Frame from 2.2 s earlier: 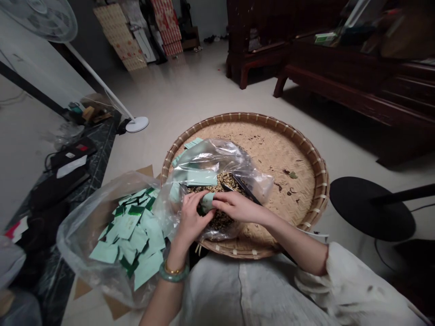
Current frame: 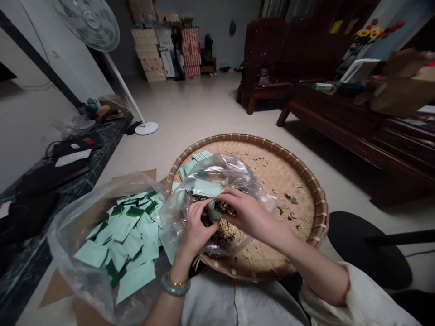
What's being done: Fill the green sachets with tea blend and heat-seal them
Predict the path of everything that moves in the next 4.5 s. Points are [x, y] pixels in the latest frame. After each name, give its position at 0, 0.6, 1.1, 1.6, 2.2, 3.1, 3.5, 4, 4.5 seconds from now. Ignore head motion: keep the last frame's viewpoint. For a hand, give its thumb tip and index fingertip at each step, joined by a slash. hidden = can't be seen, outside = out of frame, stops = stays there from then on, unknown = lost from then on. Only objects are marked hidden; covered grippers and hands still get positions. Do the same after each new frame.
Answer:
green sachet: [213, 211] [214, 212] [210, 214] [221, 211] [226, 223] [223, 227] [225, 229] [226, 232] [228, 220]
left hand: [215, 218]/[213, 200] [215, 219]/[213, 201] [215, 219]/[211, 201] [217, 223]/[215, 219] [225, 215]/[223, 214] [219, 210]/[217, 216] [222, 213]/[220, 221] [222, 213]/[222, 218] [236, 232]/[230, 219]
right hand: [224, 214]/[211, 203] [226, 209]/[218, 195] [225, 219]/[220, 209] [232, 207]/[235, 211] [230, 216]/[231, 216] [230, 212]/[235, 212] [229, 214]/[232, 214] [231, 214]/[236, 214] [235, 206]/[235, 209]

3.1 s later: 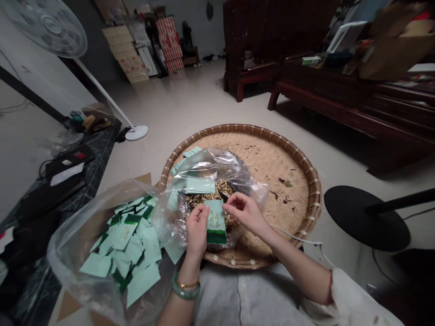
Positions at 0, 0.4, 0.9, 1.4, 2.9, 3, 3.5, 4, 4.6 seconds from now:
green sachet: [215, 222] [218, 224] [219, 226] [221, 214] [217, 224] [217, 224] [215, 223] [215, 224] [212, 221]
black handheld heat sealer: [225, 197] [225, 197] [225, 197] [225, 197] [225, 206] [224, 206] [224, 203] [224, 202] [226, 195]
left hand: [209, 206]/[209, 212] [212, 209]/[213, 216] [214, 209]/[215, 213] [230, 224]/[224, 213] [229, 223]/[223, 220] [230, 224]/[223, 220] [212, 211]/[219, 218] [211, 212]/[217, 221] [206, 212]/[210, 223]
right hand: [220, 207]/[226, 206] [219, 209]/[224, 208] [221, 209]/[228, 208] [225, 200]/[226, 203] [233, 216]/[225, 204] [230, 214]/[222, 204] [227, 210]/[221, 204] [227, 210]/[223, 204] [228, 202]/[226, 200]

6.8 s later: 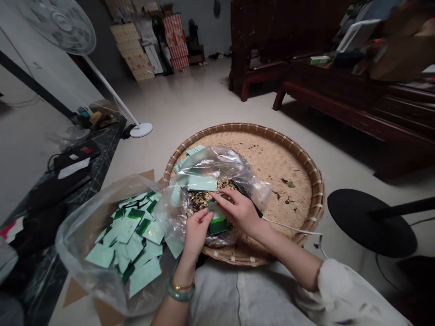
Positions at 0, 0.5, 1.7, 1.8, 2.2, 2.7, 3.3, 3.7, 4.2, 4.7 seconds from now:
green sachet: [217, 217] [213, 204] [217, 208] [214, 209] [203, 204] [199, 204] [199, 204] [201, 204] [206, 206] [205, 205]
left hand: [215, 213]/[216, 212] [210, 211]/[210, 207] [215, 214]/[218, 196] [213, 213]/[214, 197] [205, 210]/[198, 196] [203, 209]/[197, 197] [203, 210]/[198, 198] [204, 211]/[199, 197] [209, 211]/[206, 195] [208, 211]/[205, 195]
right hand: [223, 205]/[211, 195] [225, 198]/[219, 198] [216, 204]/[217, 216] [221, 199]/[218, 211] [234, 214]/[224, 203] [225, 214]/[210, 199] [222, 217]/[212, 209] [224, 210]/[219, 201] [224, 204]/[211, 202] [214, 206]/[199, 198]

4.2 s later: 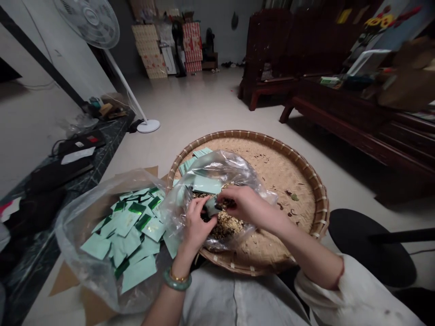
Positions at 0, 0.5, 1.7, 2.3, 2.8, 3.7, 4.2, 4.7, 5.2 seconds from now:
green sachet: [210, 207] [210, 206] [214, 213] [217, 217] [217, 215] [218, 215] [226, 205] [229, 207] [232, 219]
left hand: [213, 213]/[212, 197] [212, 213]/[210, 197] [218, 215]/[216, 198] [218, 222]/[221, 199] [219, 220]/[222, 201] [223, 220]/[219, 200] [222, 218]/[217, 199] [225, 220]/[222, 209] [233, 218]/[231, 214]
right hand: [230, 208]/[217, 205] [220, 209]/[207, 198] [223, 213]/[222, 214] [227, 216]/[223, 214] [225, 214]/[224, 219] [227, 216]/[220, 210] [234, 201]/[234, 202] [241, 199]/[240, 195] [233, 215]/[234, 217]

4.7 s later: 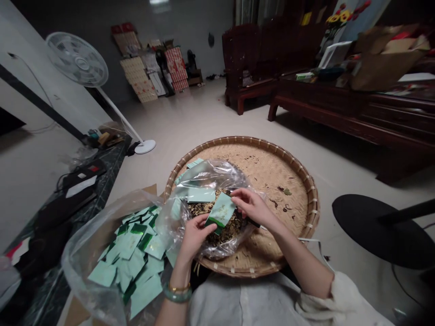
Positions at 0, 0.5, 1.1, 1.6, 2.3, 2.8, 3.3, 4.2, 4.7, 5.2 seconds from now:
green sachet: [220, 213] [222, 223] [218, 231] [218, 230] [215, 226] [219, 228] [215, 227] [219, 236] stops
black handheld heat sealer: [234, 199] [234, 199] [234, 199] [234, 199] hidden hidden [233, 203] [224, 211] stops
left hand: [218, 226]/[215, 216] [223, 223]/[223, 220] [224, 230]/[226, 221] [210, 231]/[220, 217] [223, 230]/[219, 222] [224, 221]/[224, 218] [222, 223]/[219, 218] [227, 229]/[223, 226] [213, 218]/[220, 226] [213, 220]/[219, 227]
right hand: [229, 203]/[229, 199] [223, 220]/[226, 222] [236, 236]/[228, 234] [221, 227]/[217, 226] [215, 216]/[214, 210] [223, 202]/[221, 208] [239, 211]/[234, 189] [226, 218]/[218, 212] [222, 213]/[221, 215] [225, 217]/[221, 214]

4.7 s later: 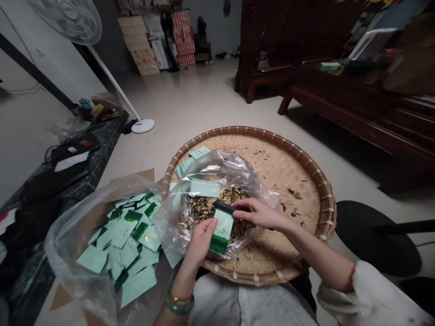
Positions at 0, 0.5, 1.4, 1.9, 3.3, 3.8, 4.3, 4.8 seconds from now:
green sachet: [221, 232] [221, 233] [221, 233] [215, 227] [141, 248] stops
green sachet: hidden hidden hidden hidden [197, 189] [213, 217] [218, 233] [216, 215]
black handheld heat sealer: [232, 209] [231, 211] [231, 210] [243, 191] [247, 198] stops
left hand: [219, 219]/[224, 226] [219, 220]/[224, 227] [219, 220]/[220, 233] [211, 218]/[211, 229] [184, 215]/[187, 206] [209, 215]/[203, 205] [219, 224]/[211, 215] [211, 215]/[209, 211]
right hand: [230, 215]/[226, 215] [233, 219]/[227, 213] [232, 217]/[228, 212] [240, 197]/[240, 187] [201, 193]/[202, 191] [215, 211]/[209, 199] [221, 214]/[216, 211] [223, 214]/[218, 214]

